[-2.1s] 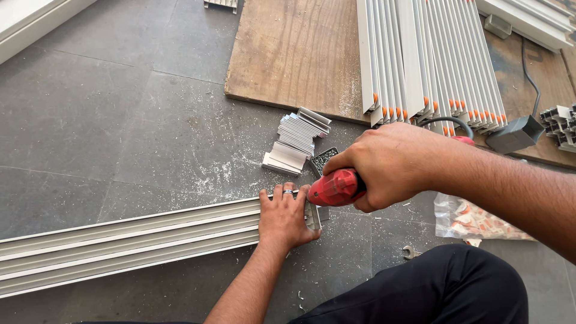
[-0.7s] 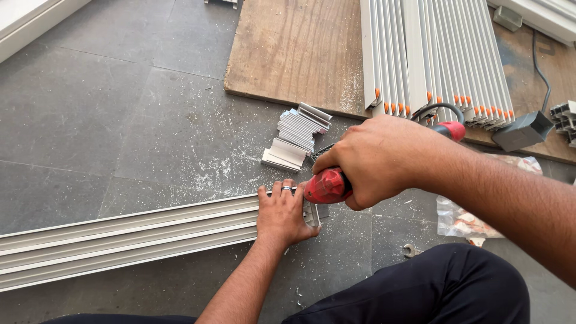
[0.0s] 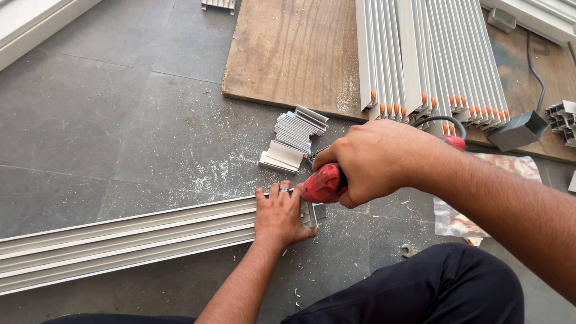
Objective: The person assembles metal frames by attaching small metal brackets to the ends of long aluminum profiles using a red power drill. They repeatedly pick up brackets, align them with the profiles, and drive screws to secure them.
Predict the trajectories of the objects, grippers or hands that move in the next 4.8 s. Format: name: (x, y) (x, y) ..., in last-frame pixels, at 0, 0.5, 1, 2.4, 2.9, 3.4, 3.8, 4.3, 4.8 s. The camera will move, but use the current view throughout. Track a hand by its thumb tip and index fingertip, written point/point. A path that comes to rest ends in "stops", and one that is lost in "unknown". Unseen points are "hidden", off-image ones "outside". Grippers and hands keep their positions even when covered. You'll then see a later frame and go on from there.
red power drill: (331, 182) (334, 179) (337, 178) (367, 184) (328, 182) (358, 187) (399, 233) (420, 165) (409, 162)
left hand: (315, 234)/(298, 183) (315, 231)/(298, 180) (316, 232)/(298, 182) (314, 231)/(298, 182) (313, 230)/(296, 180) (317, 232)/(298, 171) (316, 235)/(298, 166) (324, 200)/(307, 172) (315, 155)/(315, 155)
right hand: (354, 202)/(324, 171) (354, 201)/(333, 169) (359, 207)/(337, 169) (337, 192)/(355, 175) (348, 209)/(328, 174) (370, 217)/(351, 168) (386, 233)/(381, 213) (448, 172)/(418, 153) (433, 166)/(400, 151)

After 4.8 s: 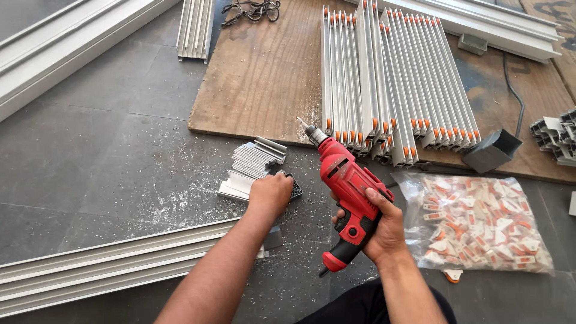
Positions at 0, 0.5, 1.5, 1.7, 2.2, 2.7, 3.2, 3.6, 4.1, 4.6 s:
red power drill: (353, 189) (340, 194) (321, 213) (321, 215) (319, 215) (318, 216) (316, 220) (326, 205) (350, 219) (300, 233)
long ribbed aluminum profile: (135, 264) (135, 264) (135, 264) (135, 264) (135, 264) (135, 264) (135, 264) (85, 272) (104, 275) (133, 270)
small metal screw: hidden (266, 175) (231, 176) (231, 178) (229, 181) (227, 183) (225, 188) (241, 144) (249, 221) (231, 251)
left hand: (283, 188)/(285, 187) (264, 174)/(263, 170) (229, 179)/(230, 176) (228, 180)/(228, 177) (226, 182)/(227, 181) (221, 185)/(224, 185) (222, 189)/(220, 180) (256, 256)/(230, 208) (275, 262)/(241, 213) (274, 263)/(244, 215)
right hand: (370, 191)/(348, 179) (359, 200)/(338, 193) (332, 221)/(320, 210) (331, 223)/(320, 211) (328, 225)/(316, 208) (328, 225)/(317, 211) (326, 228)/(313, 209) (338, 218)/(325, 199) (353, 235)/(352, 197) (295, 258)/(295, 214)

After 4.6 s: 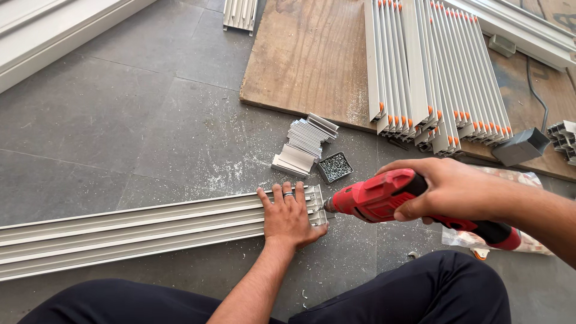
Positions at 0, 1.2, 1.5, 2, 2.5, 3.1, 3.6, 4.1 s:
red power drill: (392, 198) (373, 197) (360, 196) (355, 200) (365, 180) (410, 168) (418, 166) (419, 165)
left hand: (326, 229)/(294, 182) (326, 226)/(298, 181) (327, 228)/(299, 181) (328, 228)/(300, 180) (327, 223)/(298, 178) (326, 173)/(322, 164) (325, 163)/(326, 160) (337, 154)/(334, 148)
right hand: (392, 219)/(379, 181) (380, 219)/(364, 177) (373, 222)/(355, 178) (385, 215)/(345, 186) (400, 198)/(368, 162) (432, 177)/(410, 165) (436, 170)/(411, 161) (437, 171)/(410, 160)

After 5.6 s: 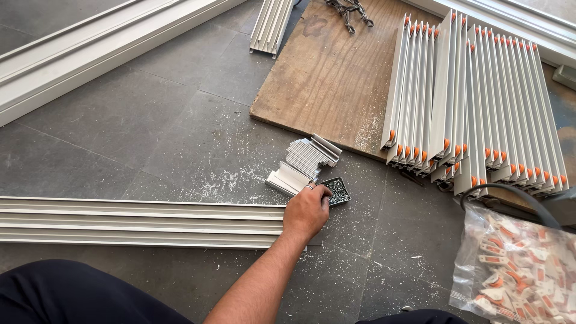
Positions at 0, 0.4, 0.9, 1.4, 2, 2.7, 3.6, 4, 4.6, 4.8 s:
red power drill: hidden (518, 291) (467, 252) (433, 226) (331, 235) (318, 242) (379, 250) (333, 229) stops
small metal screw: hidden hidden hidden (313, 183) (258, 179) (261, 184) (295, 239) hidden hidden hidden
left hand: (326, 200)/(327, 196) (325, 199)/(324, 196) (326, 195)/(327, 191) (309, 181)/(310, 177) (247, 171)/(259, 177) (256, 174)/(264, 181) (316, 250)/(294, 198) (318, 248)/(297, 199) (320, 251)/(300, 200) (321, 252)/(301, 199)
right hand: (529, 278)/(493, 196) (534, 281)/(507, 198) (520, 283)/(503, 202) (431, 267)/(440, 213) (342, 278)/(341, 216) (340, 277)/(327, 226) (407, 291)/(384, 224) (355, 261)/(336, 208) (348, 258)/(324, 207) (354, 253)/(324, 209)

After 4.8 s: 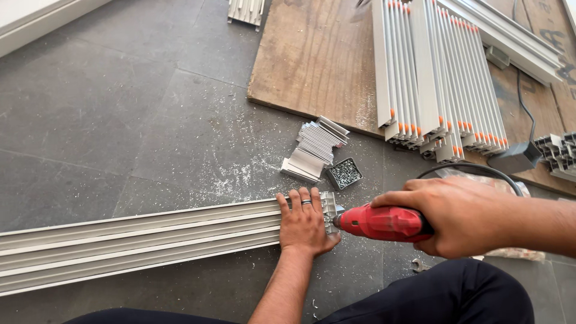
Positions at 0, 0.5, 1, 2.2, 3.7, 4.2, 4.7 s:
right hand: (424, 246)/(373, 204) (425, 245)/(365, 211) (421, 251)/(363, 219) (429, 239)/(361, 216) (421, 230)/(359, 211) (427, 234)/(359, 210) (427, 233)/(359, 212)

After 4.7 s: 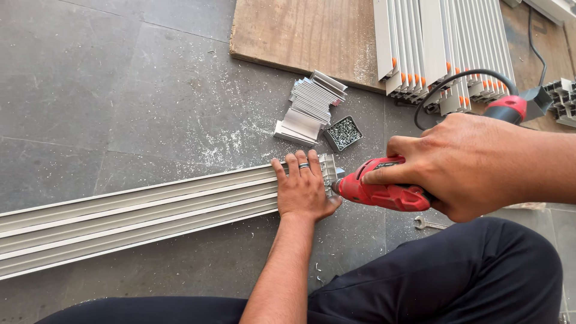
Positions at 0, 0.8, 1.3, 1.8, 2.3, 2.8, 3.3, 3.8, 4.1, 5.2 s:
red power drill: (387, 187) (392, 192) (430, 194) (533, 190) (514, 212) outside stops
long ribbed aluminum profile: (167, 211) (167, 211) (167, 211) (192, 203) (111, 207) (15, 216) outside hidden outside (129, 224)
left hand: (338, 201)/(308, 151) (333, 197)/(309, 146) (334, 201)/(309, 150) (302, 210)/(293, 146) (209, 165)/(151, 140) (11, 167)/(1, 195) outside unknown
right hand: (440, 202)/(363, 180) (441, 203)/(363, 187) (477, 213)/(400, 184) (510, 218)/(517, 187) (461, 216)/(485, 186) (273, 210)/(246, 145) (305, 194)/(296, 125) (310, 64)/(277, 22) outside (330, 169)/(308, 178)

